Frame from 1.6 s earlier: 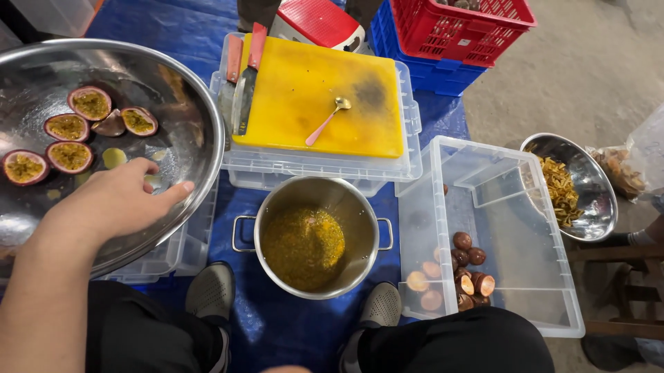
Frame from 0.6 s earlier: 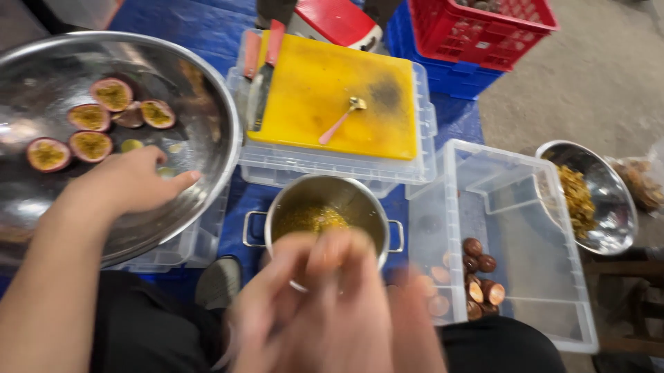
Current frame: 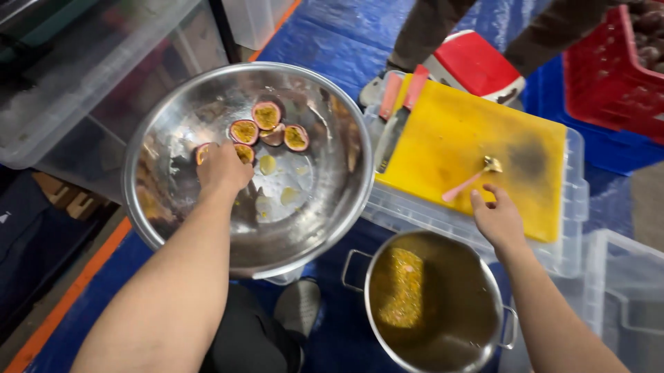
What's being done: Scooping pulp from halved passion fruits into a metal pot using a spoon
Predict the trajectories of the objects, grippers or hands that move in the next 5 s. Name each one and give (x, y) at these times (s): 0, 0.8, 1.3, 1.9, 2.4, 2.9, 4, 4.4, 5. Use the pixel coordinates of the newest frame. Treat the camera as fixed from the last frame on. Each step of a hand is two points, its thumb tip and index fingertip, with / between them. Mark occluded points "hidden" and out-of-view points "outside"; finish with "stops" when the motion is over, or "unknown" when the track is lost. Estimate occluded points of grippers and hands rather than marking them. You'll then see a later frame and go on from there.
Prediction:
small spoon with pink handle: (472, 179) (477, 191) (499, 223) (541, 285) (528, 292) (530, 305) (511, 317) (497, 311) (511, 316)
passion fruit half: (242, 154) (243, 156) (419, 183) (519, 278) (517, 285) (507, 295) (506, 304) (481, 298) (482, 296)
left hand: (252, 164)/(232, 151) (243, 172)/(232, 147) (414, 203)/(402, 171) (497, 302)/(496, 254) (490, 309)/(499, 269) (479, 314)/(484, 263) (472, 320)/(483, 277) (442, 311)/(457, 281) (438, 295)/(454, 279)
right hand: (473, 194)/(485, 190) (476, 193)/(477, 208) (586, 274)/(555, 275) (546, 326)/(537, 287) (531, 326)/(517, 288) (537, 324)/(519, 303) (512, 326)/(493, 318) (497, 323)/(477, 315) (505, 320)/(493, 327)

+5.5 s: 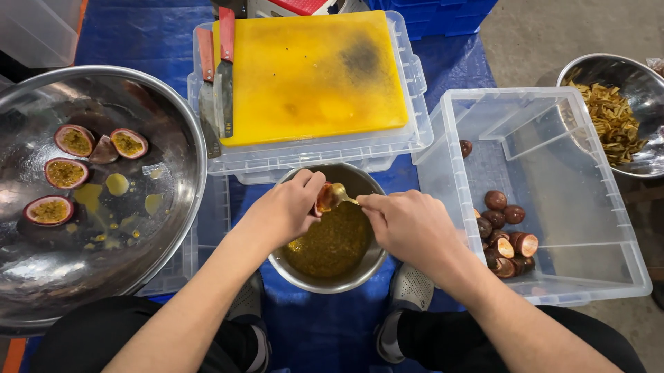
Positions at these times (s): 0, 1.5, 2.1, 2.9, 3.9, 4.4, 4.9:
small spoon with pink handle: (355, 201) (352, 193) (368, 185) (377, 196) (359, 276) (350, 253) (340, 237)
passion fruit half: (325, 198) (325, 182) (320, 173) (320, 162) hidden hidden hidden
left hand: (317, 221)/(315, 198) (319, 200)/(312, 187) (317, 192)/(305, 173) (330, 188)/(309, 148) (378, 184)/(366, 158) (128, 178)/(91, 152) (147, 159)/(128, 134)
right hand: (368, 206)/(362, 207) (373, 203)/(357, 195) (383, 197)/(370, 189) (393, 206)/(386, 206) (380, 280)/(372, 279) (381, 256)/(370, 258) (370, 237)/(363, 241)

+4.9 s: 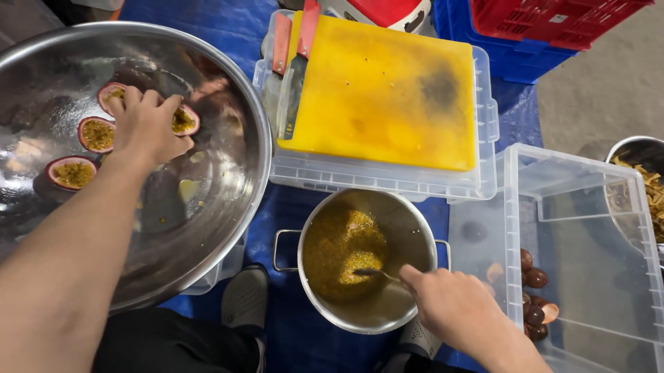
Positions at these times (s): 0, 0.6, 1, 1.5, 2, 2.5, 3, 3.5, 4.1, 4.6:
small spoon with pink handle: (390, 277) (437, 216) (450, 235) (433, 233) (439, 257) (441, 256) (433, 265) (435, 270) (414, 268) (413, 245)
passion fruit half: (184, 120) (380, 202) (416, 232) (414, 238) (414, 249) (418, 264) (416, 268) (417, 271) (396, 261) (390, 239)
left hand: (190, 137)/(176, 104) (381, 233)/(369, 175) (418, 253)/(407, 206) (418, 258)/(405, 210) (408, 278)/(405, 222) (408, 292)/(416, 232) (404, 294)/(423, 242) (400, 294)/(423, 242) (378, 278)/(400, 238) (376, 247)/(395, 214)
right hand: (427, 288)/(416, 288) (466, 258)/(444, 223) (478, 273)/(452, 238) (463, 270)/(436, 241) (480, 283)/(446, 261) (474, 281)/(447, 259) (466, 294)/(436, 273) (469, 293)/(440, 275) (439, 289)/(418, 278) (432, 267)/(413, 251)

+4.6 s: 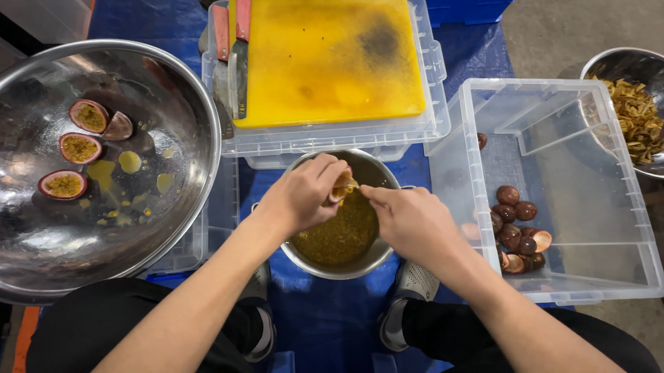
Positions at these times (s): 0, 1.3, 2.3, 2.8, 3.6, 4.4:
small spoon with pink handle: (359, 186) (364, 194) (369, 193) (381, 211) (345, 256) (348, 232)
passion fruit half: (340, 186) (342, 188) (347, 185) (420, 195) (579, 217) hidden
left hand: (336, 199)/(344, 165) (329, 197)/(347, 171) (336, 197)/(351, 169) (335, 180)/(353, 173) (617, 234)/(542, 209) (91, 205)/(41, 181)
right hand: (376, 201)/(363, 193) (384, 198)/(370, 192) (381, 200)/(369, 189) (380, 219)/(372, 215) (374, 268)/(369, 266) (386, 244)/(358, 225)

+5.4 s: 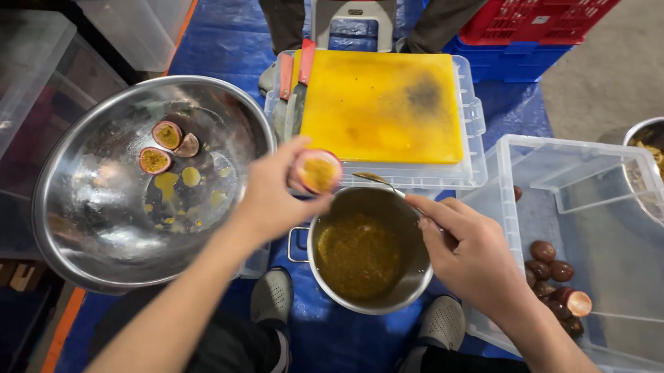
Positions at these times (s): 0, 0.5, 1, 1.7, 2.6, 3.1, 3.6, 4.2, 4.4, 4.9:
small spoon with pink handle: (394, 190) (417, 199) (410, 217) (412, 223) (401, 241) (399, 233) (393, 223) (398, 232) (397, 233) (388, 237)
passion fruit half: (316, 172) (384, 200) (389, 214) (385, 231) (380, 241) (375, 228) (370, 225) (380, 215) (375, 219) (365, 229)
left hand: (330, 197)/(313, 149) (394, 226)/(386, 182) (391, 242)/(391, 196) (376, 253)/(401, 217) (371, 266)/(394, 231) (373, 255)/(388, 215) (362, 233)/(378, 202) (366, 227)/(383, 202) (361, 230)/(381, 204) (359, 251)/(371, 222)
right hand: (426, 223)/(405, 200) (448, 236)/(426, 206) (439, 244)/(416, 220) (443, 239)/(424, 225) (423, 257)/(408, 242) (426, 250)/(405, 238) (411, 238)/(398, 226) (408, 239)/(395, 241) (406, 237)/(397, 235) (420, 250)/(404, 243)

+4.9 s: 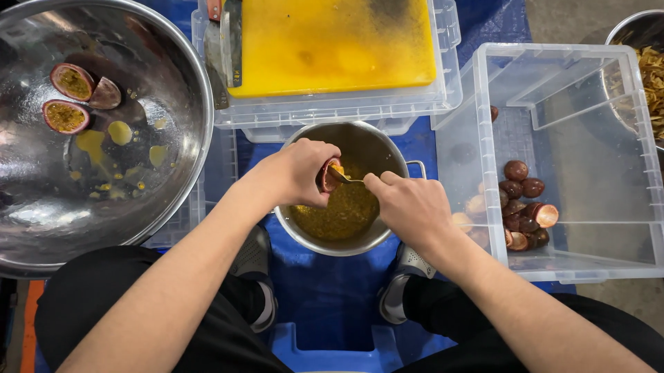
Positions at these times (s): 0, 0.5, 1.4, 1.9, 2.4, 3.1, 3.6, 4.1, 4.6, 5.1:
small spoon with pink handle: (356, 180) (367, 177) (372, 178) (373, 177) (379, 177) (385, 166) (381, 165) (370, 156) (366, 175) (400, 169)
passion fruit half: (330, 175) (323, 166) (319, 151) (320, 152) (325, 149) (332, 154) (327, 146) (329, 150) (323, 135) (327, 138)
left hand: (325, 200)/(336, 167) (330, 196)/(325, 155) (322, 180)/(326, 138) (320, 181)/(329, 138) (322, 182)/(330, 139) (323, 182)/(350, 128) (319, 177)/(341, 127) (323, 180)/(343, 132) (317, 165)/(335, 114) (329, 168)/(332, 116)
right hand: (391, 191)/(373, 185) (390, 188)/(380, 186) (387, 183)/(381, 185) (386, 186)/(378, 187) (387, 185)/(381, 186) (396, 180)/(389, 171) (392, 181)/(378, 161) (393, 180)/(377, 161) (394, 191)/(371, 174) (419, 177)/(405, 163)

